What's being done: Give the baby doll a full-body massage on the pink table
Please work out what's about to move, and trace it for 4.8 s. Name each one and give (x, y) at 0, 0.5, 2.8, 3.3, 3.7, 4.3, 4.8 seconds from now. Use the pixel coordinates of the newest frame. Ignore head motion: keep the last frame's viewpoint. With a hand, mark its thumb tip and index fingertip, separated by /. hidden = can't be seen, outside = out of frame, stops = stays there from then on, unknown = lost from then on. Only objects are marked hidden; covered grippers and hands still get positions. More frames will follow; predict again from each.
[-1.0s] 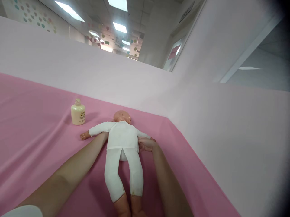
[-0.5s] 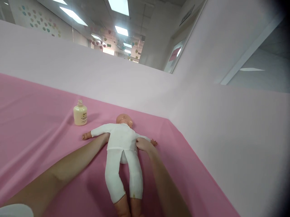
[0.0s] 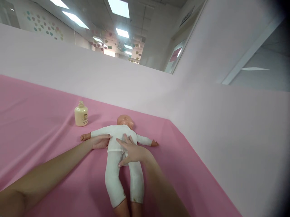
right hand: (117, 169)/(118, 138) (106, 166)/(107, 145) (128, 116)/(127, 115) (123, 120)/(123, 115) (124, 120)/(123, 115) (125, 120)/(127, 117) (125, 120)/(128, 118)

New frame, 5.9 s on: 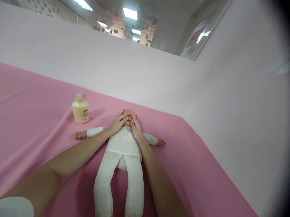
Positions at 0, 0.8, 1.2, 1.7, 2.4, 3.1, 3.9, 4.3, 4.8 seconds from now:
left hand: (127, 117)/(130, 114) (126, 116)/(129, 111) (126, 116)/(128, 111) (126, 116)/(127, 109) (126, 116)/(127, 110) (126, 116)/(125, 110) (126, 114)/(123, 111) stops

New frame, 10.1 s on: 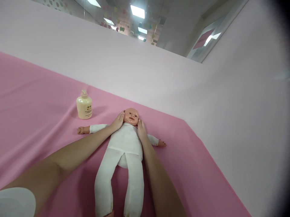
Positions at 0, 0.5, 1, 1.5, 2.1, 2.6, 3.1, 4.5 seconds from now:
left hand: (124, 112)/(126, 110) (132, 120)/(125, 110) (132, 120)/(125, 110) (129, 116)/(126, 110) (126, 113)/(126, 110) (132, 121)/(125, 110) unknown
right hand: (139, 119)/(136, 119) (137, 119)/(136, 118) (133, 121)/(137, 118) (137, 119)/(136, 117) (138, 119)/(136, 118) (132, 122)/(137, 117) (137, 119)/(136, 117) (136, 120)/(136, 116)

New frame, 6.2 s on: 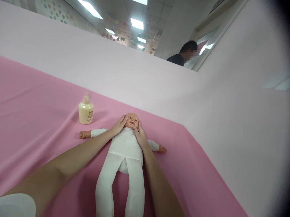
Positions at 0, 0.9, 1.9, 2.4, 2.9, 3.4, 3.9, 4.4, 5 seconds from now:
left hand: (127, 118)/(126, 114) (103, 95)/(104, 98) (133, 145)/(117, 123) unknown
right hand: (134, 126)/(138, 120) (133, 126)/(126, 119) (112, 151)/(113, 120) (105, 157)/(109, 121) (127, 137)/(124, 113) (142, 121)/(139, 112) (117, 139)/(114, 135) unknown

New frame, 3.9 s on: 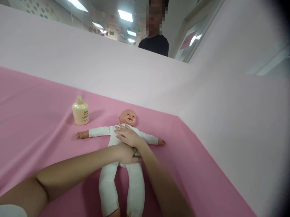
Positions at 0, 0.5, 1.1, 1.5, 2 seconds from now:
left hand: (141, 159)/(138, 151) (125, 143)/(129, 139) (135, 137)/(139, 136) (128, 138)/(132, 128) (132, 161)/(141, 153)

